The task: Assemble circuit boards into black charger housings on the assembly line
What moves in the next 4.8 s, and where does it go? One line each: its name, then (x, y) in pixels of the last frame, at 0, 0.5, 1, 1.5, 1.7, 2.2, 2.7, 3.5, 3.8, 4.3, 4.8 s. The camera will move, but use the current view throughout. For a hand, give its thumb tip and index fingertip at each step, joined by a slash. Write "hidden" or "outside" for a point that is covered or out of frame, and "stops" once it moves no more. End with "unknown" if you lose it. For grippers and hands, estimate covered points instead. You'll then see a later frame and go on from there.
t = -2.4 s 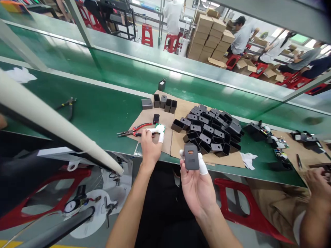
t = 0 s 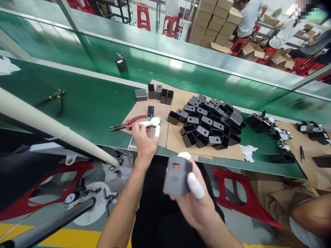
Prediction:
dark grey charger housing: (177, 176) (182, 172) (217, 180) (237, 179) (226, 169) (182, 144) (149, 150) (128, 188) (137, 169) (192, 166) (214, 153)
circuit board with black plug cap: hidden hidden (230, 179) (237, 175) (229, 164) hidden hidden (131, 184) hidden hidden hidden
red-handled pliers: (128, 125) (128, 125) (128, 125) (128, 125) (128, 125) (128, 125) (128, 125) (170, 139) (193, 146) (232, 170) hidden
left hand: (156, 128)/(152, 125) (180, 169)/(180, 161) (215, 170)/(212, 169) (225, 166)/(226, 170) (217, 162)/(213, 157) (169, 145)/(166, 140) (164, 156)/(152, 140) (144, 187)/(134, 173) (131, 156)/(147, 162) (181, 157)/(201, 155) (213, 145)/(224, 147)
right hand: (186, 172)/(180, 161) (192, 162)/(190, 159) (234, 165)/(233, 179) (256, 156)/(244, 165) (234, 174)/(238, 158) (185, 153)/(183, 144) (155, 153)/(151, 149) unknown

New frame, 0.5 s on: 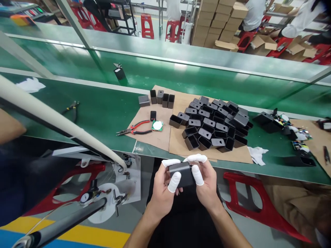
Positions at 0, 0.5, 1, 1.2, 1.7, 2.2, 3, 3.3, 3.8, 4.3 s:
dark grey charger housing: (181, 175) (216, 184) (237, 184) (226, 173) (181, 147) (149, 153) (130, 189) (137, 173) (189, 170) (206, 158)
circuit board with black plug cap: hidden (230, 183) (238, 179) (229, 168) hidden hidden (134, 186) hidden hidden hidden
red-handled pliers: (133, 130) (133, 130) (133, 130) (133, 130) (133, 130) (133, 130) (171, 142) (193, 149) (236, 173) hidden
left hand: (179, 172)/(180, 164) (214, 174)/(212, 172) (224, 169)/(227, 173) (216, 166)/(213, 161) (169, 149)/(166, 144) (165, 159)/(153, 144) (144, 190)/(136, 176) (131, 161)/(146, 166) (178, 161)/(196, 159) (206, 150)/(215, 152)
right hand: (190, 166)/(189, 163) (233, 169)/(233, 184) (257, 160)/(245, 169) (234, 178)/(238, 161) (185, 156)/(181, 148) (154, 157)/(150, 153) unknown

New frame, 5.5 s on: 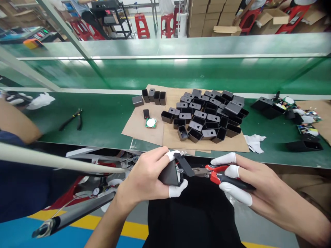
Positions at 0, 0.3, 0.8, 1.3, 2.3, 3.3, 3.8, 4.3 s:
dark grey charger housing: (169, 174) (173, 171) (175, 162) (174, 149) (164, 140) (151, 140) stops
circuit board with black plug cap: (181, 169) (186, 166) (186, 158) (185, 145) hidden (145, 148) (145, 144) (146, 141)
red-handled pliers: (215, 174) (215, 173) (207, 164) (203, 152) hidden hidden hidden hidden
left hand: (182, 178)/(181, 160) (179, 175)/(174, 166) (175, 162)/(175, 158) (177, 154)/(172, 145) (174, 146)/(164, 133) (21, 174)/(11, 167) outside/(0, 153) (148, 159)/(149, 147)
right hand: (223, 186)/(214, 182) (223, 185)/(215, 181) (208, 169)/(210, 171) (201, 156)/(211, 158) unknown

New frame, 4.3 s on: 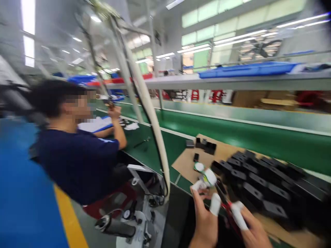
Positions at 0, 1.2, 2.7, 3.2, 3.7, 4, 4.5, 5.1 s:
dark grey charger housing: (204, 180) (204, 180) (204, 180) (204, 180) (204, 180) (204, 180) (192, 184) (204, 197)
circuit board with black plug cap: (209, 178) (210, 174) (210, 174) (210, 174) (210, 174) (210, 174) (201, 166) (226, 192)
red-handled pliers: hidden (253, 204) hidden outside stops
left hand: (213, 194)/(208, 185) (225, 190)/(227, 191) unknown

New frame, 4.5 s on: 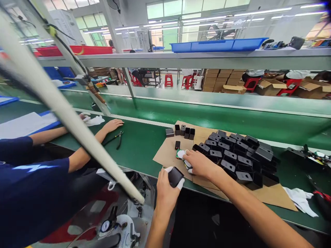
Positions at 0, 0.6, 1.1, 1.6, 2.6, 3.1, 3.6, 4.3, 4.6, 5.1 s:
dark grey charger housing: (175, 177) (190, 192) (214, 208) (216, 217) (193, 163) stops
circuit board with black plug cap: (182, 155) (210, 179) (229, 196) (227, 199) (279, 206) (287, 213) (300, 237) (281, 234) (278, 232) (272, 229)
dark grey charger housing: (216, 171) (216, 171) (216, 171) (216, 171) (216, 171) (233, 190) (256, 222) (251, 225) stops
left hand: (180, 179)/(174, 170) (191, 181)/(191, 178) (228, 205)/(217, 191) (235, 220)/(223, 201) (220, 175)/(214, 163) (244, 201)/(233, 177) (270, 242)/(270, 200) (278, 247)/(278, 206) outside/(278, 207) outside/(278, 205)
right hand: (192, 168)/(185, 162) (209, 186)/(223, 173) (235, 197)/(233, 181) (226, 205)/(222, 189) (289, 213)/(293, 198) (304, 224)/(304, 202) outside/(324, 218) outside/(305, 219) outside/(302, 221) outside/(289, 217)

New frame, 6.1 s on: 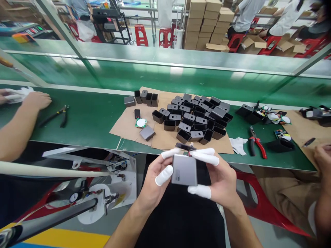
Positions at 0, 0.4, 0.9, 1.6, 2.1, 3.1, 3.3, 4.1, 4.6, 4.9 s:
circuit board with black plug cap: (185, 149) hidden hidden hidden (158, 146) (156, 144) (154, 145) (165, 164) (159, 168) (159, 167)
dark grey charger housing: (185, 170) (186, 159) (185, 165) (185, 165) (164, 157) (160, 151) (158, 155) (171, 167) (170, 163) (169, 161)
left hand: (174, 167)/(179, 153) (184, 170)/(176, 159) (188, 177)/(175, 163) (182, 174)/(174, 164) (164, 163)/(162, 154) (157, 156)/(144, 140) (157, 150)/(153, 137) (179, 168)/(164, 155) (187, 152)/(168, 151) (172, 123)/(174, 147)
right hand: (187, 187)/(194, 156) (192, 151)/(190, 146) (186, 149)/(185, 143) (187, 152)/(186, 146) (164, 163)/(167, 143) (160, 153)/(161, 146) (159, 156)/(158, 150) (152, 180)/(153, 167) unknown

